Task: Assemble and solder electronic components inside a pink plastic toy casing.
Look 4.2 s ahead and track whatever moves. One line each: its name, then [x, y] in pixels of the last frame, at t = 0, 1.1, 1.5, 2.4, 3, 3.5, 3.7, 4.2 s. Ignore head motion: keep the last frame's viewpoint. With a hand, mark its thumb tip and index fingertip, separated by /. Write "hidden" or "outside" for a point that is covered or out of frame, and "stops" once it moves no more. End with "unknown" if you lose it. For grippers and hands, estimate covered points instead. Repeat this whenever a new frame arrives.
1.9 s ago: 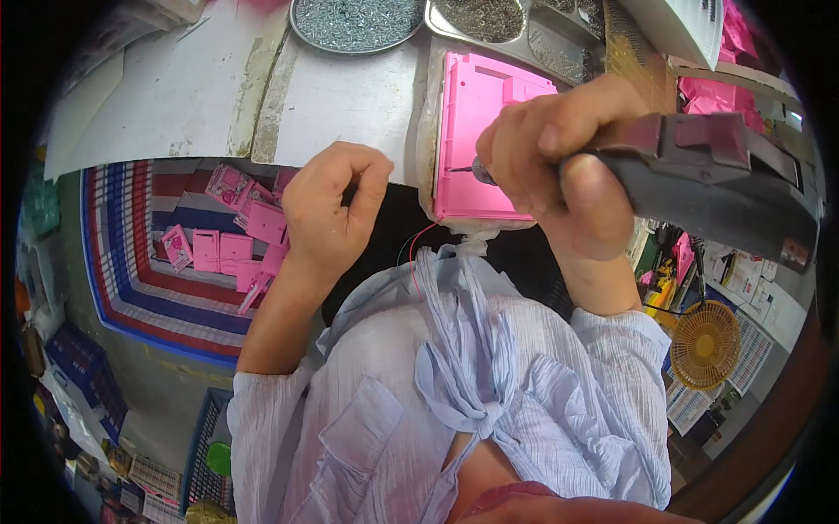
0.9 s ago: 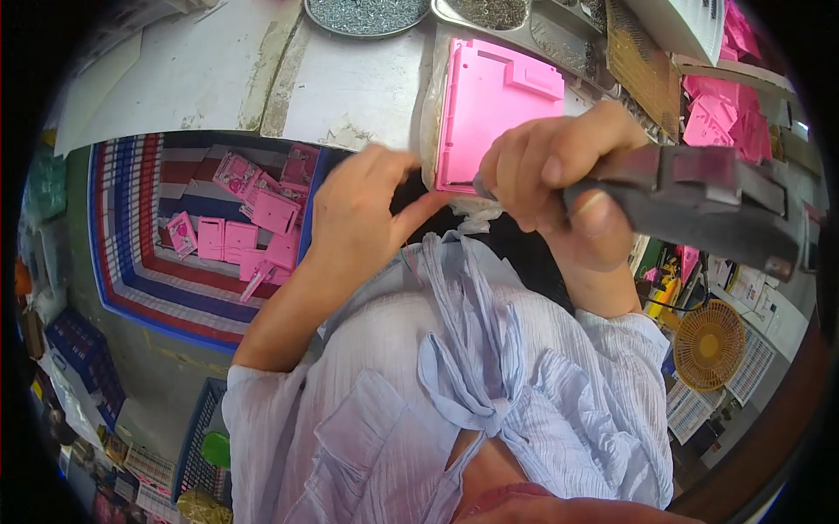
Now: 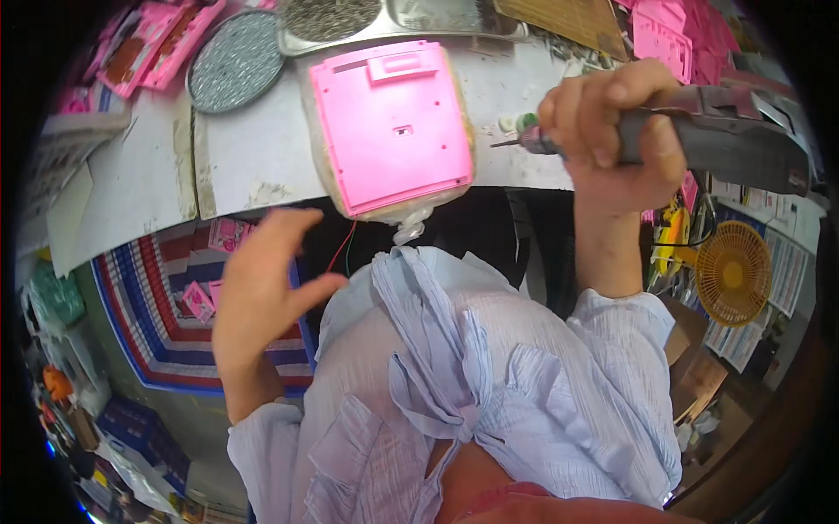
grey electric screwdriver: [682, 139] [654, 46] [668, 85] [675, 72] [662, 29] hidden hidden hidden
closed pink toy casing: [391, 127] [392, 130] [389, 131] [229, 321] hidden hidden hidden hidden
open pink casing with circuit board: [134, 52] [134, 52] [134, 52] [134, 52] [125, 54] [142, 35] [233, 46] [402, 127]
left hand: [333, 271]/[318, 218] [401, 159]/[402, 77] [400, 156]/[402, 75] [225, 336]/[228, 341] [149, 79]/[140, 81] [148, 78]/[135, 82] [259, 170]/[252, 159] [389, 221]/[395, 207]
right hand: [670, 138]/[611, 90] [561, 33]/[531, 17] [600, 86]/[558, 62] [685, 68]/[643, 28] [634, 28]/[596, 5] [619, 33]/outside [456, 32]/[390, 36] [446, 130]/[460, 85]

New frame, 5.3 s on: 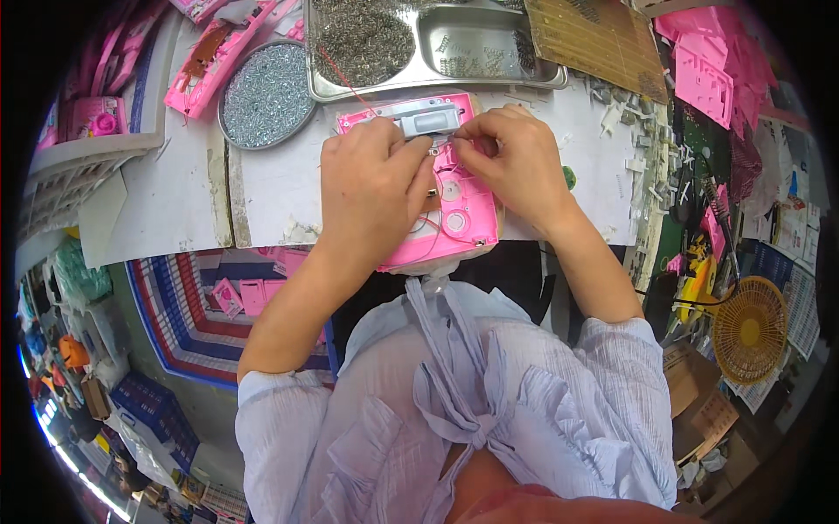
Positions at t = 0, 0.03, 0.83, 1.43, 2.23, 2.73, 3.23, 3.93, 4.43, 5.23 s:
open pink casing with circuit board: [433, 183] [433, 184] [431, 185] [426, 184] [424, 186] [430, 188] [423, 182] [423, 180] [413, 181] [426, 181]
left hand: [429, 164]/[426, 149] [432, 163]/[428, 148] [428, 164]/[427, 148] [405, 170]/[408, 159] [406, 176]/[408, 165] [415, 177]/[418, 162] [413, 277]/[418, 262] [396, 305]/[392, 303] [395, 282]/[390, 268] [397, 276]/[393, 261]
right hand: [460, 145]/[466, 141] [461, 146]/[467, 142] [459, 160]/[452, 143] [442, 158]/[443, 151] [445, 160]/[438, 148] [473, 183]/[455, 168] [476, 193]/[448, 175] [399, 286]/[398, 267] [453, 280]/[436, 251] outside

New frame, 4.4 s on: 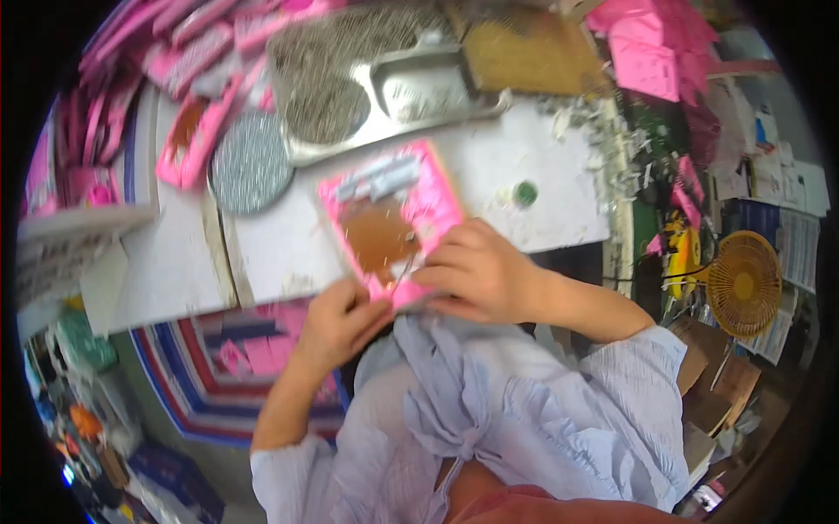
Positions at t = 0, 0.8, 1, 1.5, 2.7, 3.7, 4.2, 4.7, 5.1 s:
open pink casing with circuit board: [391, 223] [403, 220] [415, 212] [402, 212] [414, 206] stops
flat white plastic latch: hidden hidden hidden hidden hidden [491, 278] [520, 275] [525, 237] [476, 216]
left hand: [390, 316]/[383, 304] [391, 310]/[384, 297] [395, 298]/[389, 287] [388, 304]/[384, 289] [398, 90]/[399, 82] [454, 279]/[471, 284] [418, 193]/[421, 185] [437, 194]/[419, 194] [408, 231]/[407, 221]
right hand: [441, 305]/[420, 281] outside outside [461, 247]/[455, 234] [523, 145]/[522, 140] [487, 300]/[473, 275] [518, 301]/[500, 271] [525, 246]/[504, 222] [487, 223]/[480, 200]

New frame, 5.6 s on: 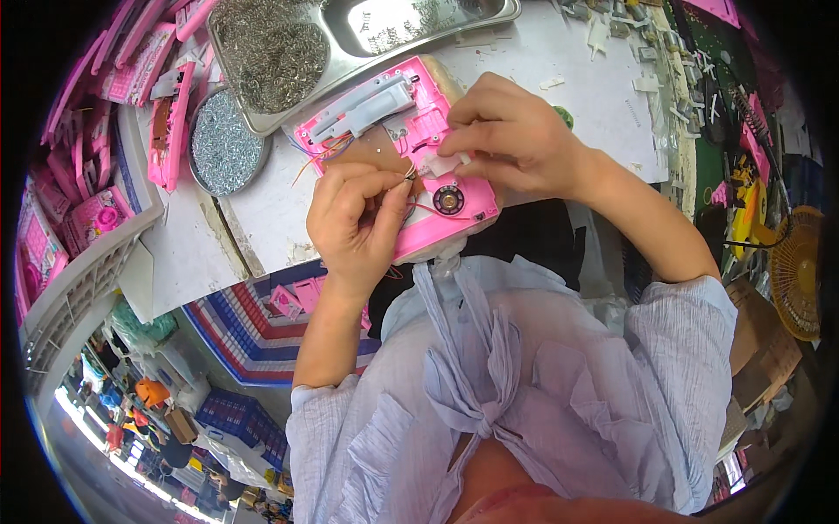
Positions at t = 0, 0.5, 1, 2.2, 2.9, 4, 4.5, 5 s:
grey cylindrical plastic button: hidden hidden hidden [538, 146] [572, 115] hidden hidden [594, 77]
left hand: [404, 184]/[395, 178] [405, 187]/[395, 183] [410, 192]/[400, 188] [513, 163]/[521, 139] outside [525, 85]/[533, 48] [509, 61]/[481, 35] [430, 113]/[439, 103]
right hand: [462, 171]/[446, 149] [449, 179]/[438, 157] outside [546, 175]/[531, 128] [570, 139]/[562, 89] [535, 68]/[526, 79] [529, 49]/[516, 44] outside

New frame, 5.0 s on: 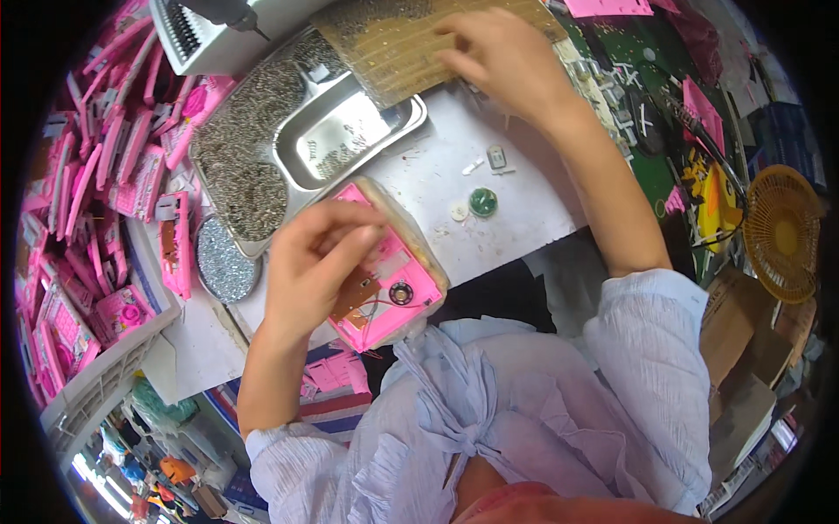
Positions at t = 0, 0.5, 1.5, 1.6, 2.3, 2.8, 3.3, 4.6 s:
grey cylindrical plastic button: [497, 159] [507, 159] [421, 296] [416, 300] [408, 310] [400, 320] [439, 253] [380, 229]
left hand: [367, 233]/[374, 221] [349, 318]/[345, 306] [405, 320]/[386, 297] [406, 320]/[386, 298] [400, 321]/[385, 317] [392, 322]/[381, 319] [392, 269]/[375, 252] [350, 292]/[340, 290]
right hand: [442, 52]/[442, 31] [516, 167]/[506, 143] [453, 290]/[425, 256] [443, 301]/[413, 266] [415, 314]/[393, 286] [422, 324]/[402, 318] [449, 264]/[439, 243] [384, 234]/[371, 222]

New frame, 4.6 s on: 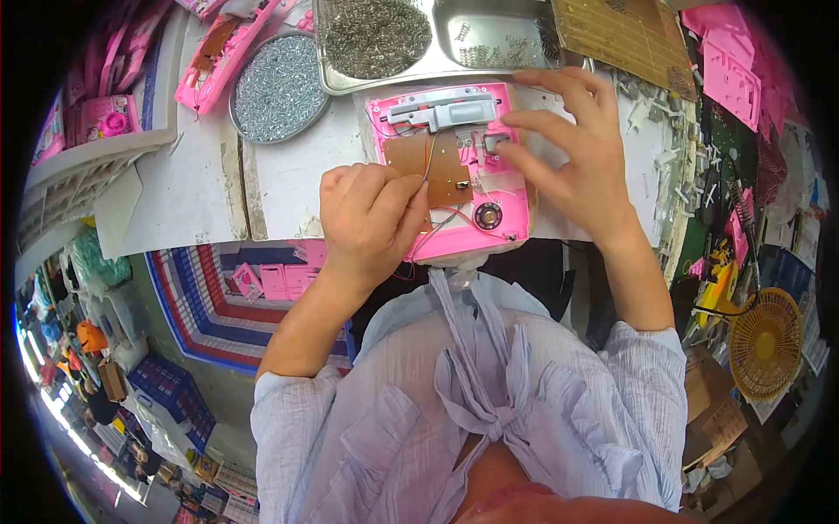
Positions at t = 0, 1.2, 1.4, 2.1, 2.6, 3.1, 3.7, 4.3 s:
black soldering iron: [756, 249] [756, 249] [756, 249] [715, 280] [615, 235] [611, 230] [612, 232] [624, 227]
left hand: [419, 191]/[417, 182] [481, 143]/[477, 136] [480, 152]/[476, 146] stops
right hand: [507, 149]/[504, 130] [570, 184]/[579, 180] [677, 222]/[684, 219] [726, 306]/[725, 288] [563, 244]/[580, 222] [559, 238]/[575, 216] [561, 238]/[578, 215] [578, 236]/[593, 211]

